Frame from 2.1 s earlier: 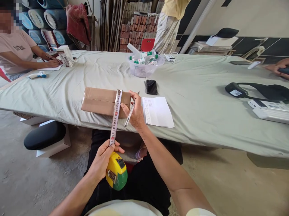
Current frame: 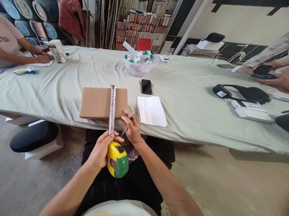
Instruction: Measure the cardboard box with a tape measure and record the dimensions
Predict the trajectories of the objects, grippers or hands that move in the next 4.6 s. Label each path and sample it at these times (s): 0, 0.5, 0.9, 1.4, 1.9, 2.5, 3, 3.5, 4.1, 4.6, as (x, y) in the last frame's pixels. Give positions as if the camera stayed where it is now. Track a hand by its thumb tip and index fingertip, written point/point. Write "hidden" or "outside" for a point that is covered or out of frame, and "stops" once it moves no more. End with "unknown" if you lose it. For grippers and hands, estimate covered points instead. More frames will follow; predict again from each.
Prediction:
yellow and green tape measure: (117, 160) (120, 161) (120, 160) (84, 161) (68, 136) (64, 126) (63, 122) (65, 127) (109, 141) (133, 125)
silver and black pen: (128, 124) (127, 125) (128, 124) (143, 112) (133, 117) (133, 116) (133, 116) (134, 115) (163, 111) (160, 115)
left hand: (117, 134)/(116, 134) (119, 136)/(117, 138) (119, 136)/(118, 137) (96, 141)/(95, 147) (84, 125)/(80, 121) (79, 116)/(83, 110) (79, 113)/(82, 110) (82, 119)/(78, 118) (122, 126)/(121, 129) (143, 113)/(142, 110)
right hand: (123, 120)/(120, 118) (123, 121)/(119, 118) (124, 120)/(120, 117) (132, 103)/(127, 102) (125, 112)/(126, 108) (125, 111)/(127, 110) (125, 112)/(126, 110) (126, 110)/(126, 107) (157, 100)/(149, 101) (152, 110)/(150, 108)

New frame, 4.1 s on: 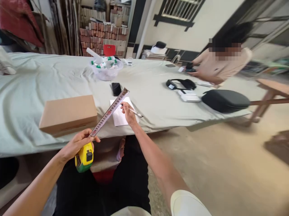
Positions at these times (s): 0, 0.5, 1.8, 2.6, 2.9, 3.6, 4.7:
yellow and green tape measure: (84, 157) (110, 130) (114, 125) stops
silver and black pen: (133, 111) (132, 115) (131, 106) stops
left hand: (96, 136)/(97, 138) (116, 116)/(115, 114) (118, 113)/(119, 112) stops
right hand: (125, 102)/(120, 104) (124, 111)/(122, 110) (122, 107)/(122, 109) stops

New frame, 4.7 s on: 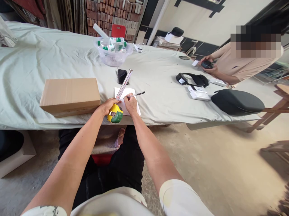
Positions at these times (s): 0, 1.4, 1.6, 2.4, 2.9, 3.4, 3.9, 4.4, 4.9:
yellow and green tape measure: (115, 114) (116, 114) (115, 115) (115, 115) (111, 124) (112, 129) (111, 155) (99, 163) (72, 179)
silver and black pen: (134, 95) (135, 96) (135, 96) (141, 97) (141, 98) (154, 102) (129, 138) (119, 125) (101, 104)
left hand: (121, 102)/(121, 101) (121, 104)/(122, 101) (121, 104)/(121, 101) (119, 104)/(119, 102) (118, 110)/(115, 109) (120, 116)/(118, 117) (117, 135)/(116, 138) (100, 137)/(103, 142) (77, 140)/(82, 136)
right hand: (125, 97)/(126, 98) (127, 96)/(127, 98) (127, 97)/(127, 98) (131, 96)/(131, 98) (134, 92)/(133, 92) (146, 90)/(146, 92) (118, 127)/(117, 126) (102, 115)/(101, 114) (92, 99)/(93, 93)

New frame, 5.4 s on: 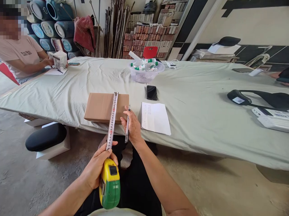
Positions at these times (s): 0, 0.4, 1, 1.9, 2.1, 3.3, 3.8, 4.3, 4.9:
yellow and green tape measure: (110, 184) (113, 181) (112, 176) (59, 130) (60, 129) (63, 125) (66, 125) (69, 136) (84, 168)
silver and black pen: (128, 124) (128, 124) (129, 121) (142, 126) (141, 124) (138, 116) (137, 118) (141, 116) (136, 114)
left hand: (115, 148)/(117, 142) (116, 147)/(117, 142) (115, 145)/(117, 141) (75, 121)/(84, 120) unknown
right hand: (122, 118)/(122, 114) (122, 117)/(123, 113) (123, 115)/(123, 111) (133, 116)/(133, 115) (132, 116)/(133, 113) (129, 115)/(131, 110) (129, 116)/(131, 111) (132, 111)/(131, 108) (127, 113)/(127, 107)

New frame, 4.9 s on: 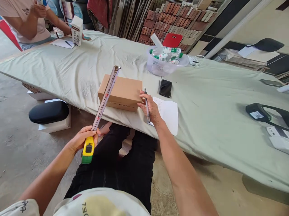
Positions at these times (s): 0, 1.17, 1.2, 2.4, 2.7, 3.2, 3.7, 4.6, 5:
yellow and green tape measure: (88, 150) (111, 156) (112, 156) (116, 155) (120, 153) (122, 151) (121, 152) (140, 135) (145, 124)
brown cardboard box: (121, 93) (124, 90) (123, 89) (123, 90) (123, 90) (123, 87) (121, 86) (115, 92) (115, 92)
silver and black pen: (147, 107) (155, 94) (155, 94) (154, 93) (154, 93) (155, 91) (153, 92) (177, 114) (176, 117)
left hand: (97, 132)/(99, 134) (117, 136)/(117, 137) (118, 136)/(117, 137) (120, 135)/(119, 136) (122, 134)/(121, 135) (123, 132)/(123, 134) (123, 133)/(123, 135) (151, 119)/(150, 120) (156, 113)/(156, 111)
right hand: (138, 104)/(139, 97) (145, 86)/(146, 86) (145, 86)/(146, 86) (146, 86)/(146, 86) (145, 85)/(146, 86) (147, 81)/(146, 82) (146, 82)/(145, 83) (169, 107)/(168, 104) (167, 109)/(164, 110)

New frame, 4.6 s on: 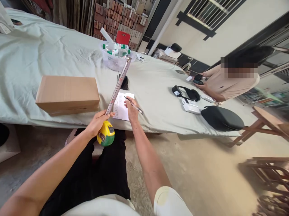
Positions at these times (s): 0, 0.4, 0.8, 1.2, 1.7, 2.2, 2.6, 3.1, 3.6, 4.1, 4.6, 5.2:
yellow and green tape measure: (106, 134) (110, 120) stops
left hand: (112, 115)/(112, 116) (118, 108)/(117, 106) stops
right hand: (126, 100)/(126, 97) (126, 102)/(124, 103) (124, 104)/(124, 103) (124, 103)/(123, 104) (124, 104)/(122, 104) (124, 104)/(122, 104) (123, 104)/(122, 104) (125, 103)/(124, 105) (124, 104)/(123, 104) (125, 102)/(124, 104) (124, 103)/(123, 104) (123, 104)/(122, 104)

